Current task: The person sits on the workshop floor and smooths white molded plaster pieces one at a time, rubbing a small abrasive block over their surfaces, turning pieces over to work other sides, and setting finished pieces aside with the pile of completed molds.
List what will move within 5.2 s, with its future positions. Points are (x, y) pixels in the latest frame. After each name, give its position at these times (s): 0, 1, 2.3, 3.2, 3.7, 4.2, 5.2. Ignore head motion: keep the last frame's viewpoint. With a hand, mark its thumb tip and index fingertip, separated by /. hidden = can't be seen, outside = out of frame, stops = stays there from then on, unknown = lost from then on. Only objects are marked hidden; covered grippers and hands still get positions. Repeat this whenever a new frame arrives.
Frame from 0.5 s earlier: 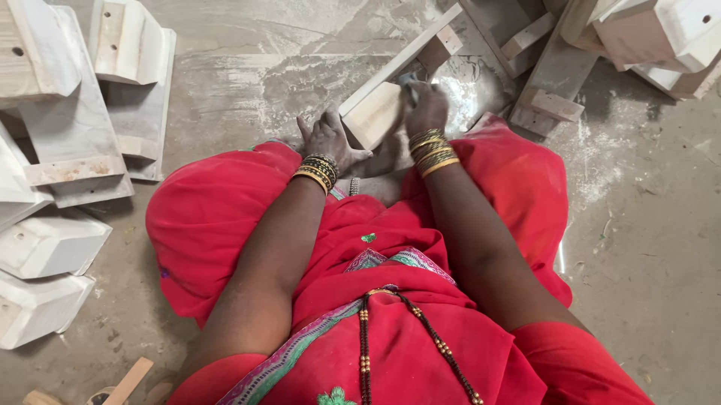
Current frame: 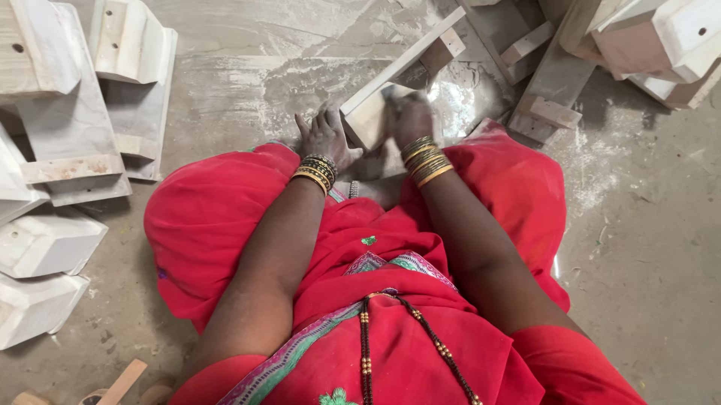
white molded piece with flat base and raised block: (394, 85) (410, 98) (392, 106) (404, 100) (403, 98) (394, 107) (394, 104)
small gray abrasive block: (391, 94) (356, 114) (391, 81) (343, 116) (356, 105) (419, 57) (404, 63)
left hand: (364, 151)/(332, 98) (359, 157)/(341, 112) (360, 172)/(329, 119) (369, 164)/(320, 100) (364, 167)/(331, 101) (360, 170)/(322, 102) (363, 168)/(325, 100)
right hand: (381, 105)/(385, 106) (364, 125)/(362, 110) (395, 98)/(395, 102) (352, 133)/(354, 127) (374, 120)/(380, 112) (402, 99)/(411, 84) (399, 96)/(404, 90)

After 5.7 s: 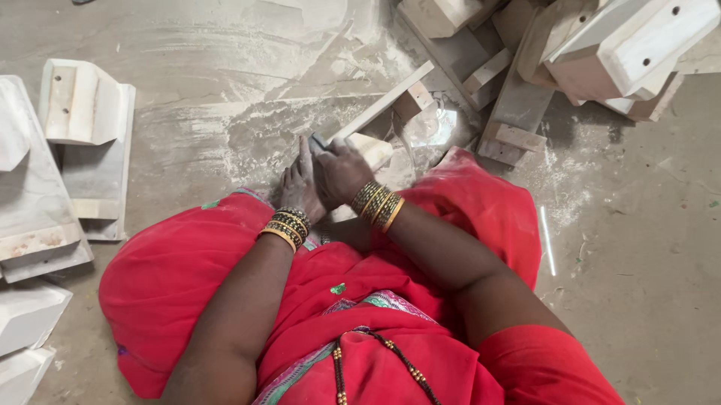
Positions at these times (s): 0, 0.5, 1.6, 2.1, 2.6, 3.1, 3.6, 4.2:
white molded piece with flat base and raised block: (372, 126) (376, 125) (381, 121) (377, 122) (379, 121) (362, 126) (351, 122) (351, 119)
small gray abrasive block: (319, 144) (325, 133) (344, 161) (368, 133) (388, 117) (401, 108) (397, 109) (404, 106)
left hand: (342, 195)/(298, 135) (345, 189)/(305, 130) (349, 179)/(310, 120) (355, 184)/(308, 122) (353, 192)/(318, 127) (351, 176)/(318, 129) (337, 155)/(321, 135) (347, 179)/(308, 131)
right hand: (326, 166)/(328, 158) (340, 141)/(341, 134) (367, 159)/(366, 156) (365, 154)/(366, 150) (385, 134)/(389, 130) (399, 115)/(402, 111) (396, 114)/(398, 111) (401, 111)/(406, 106)

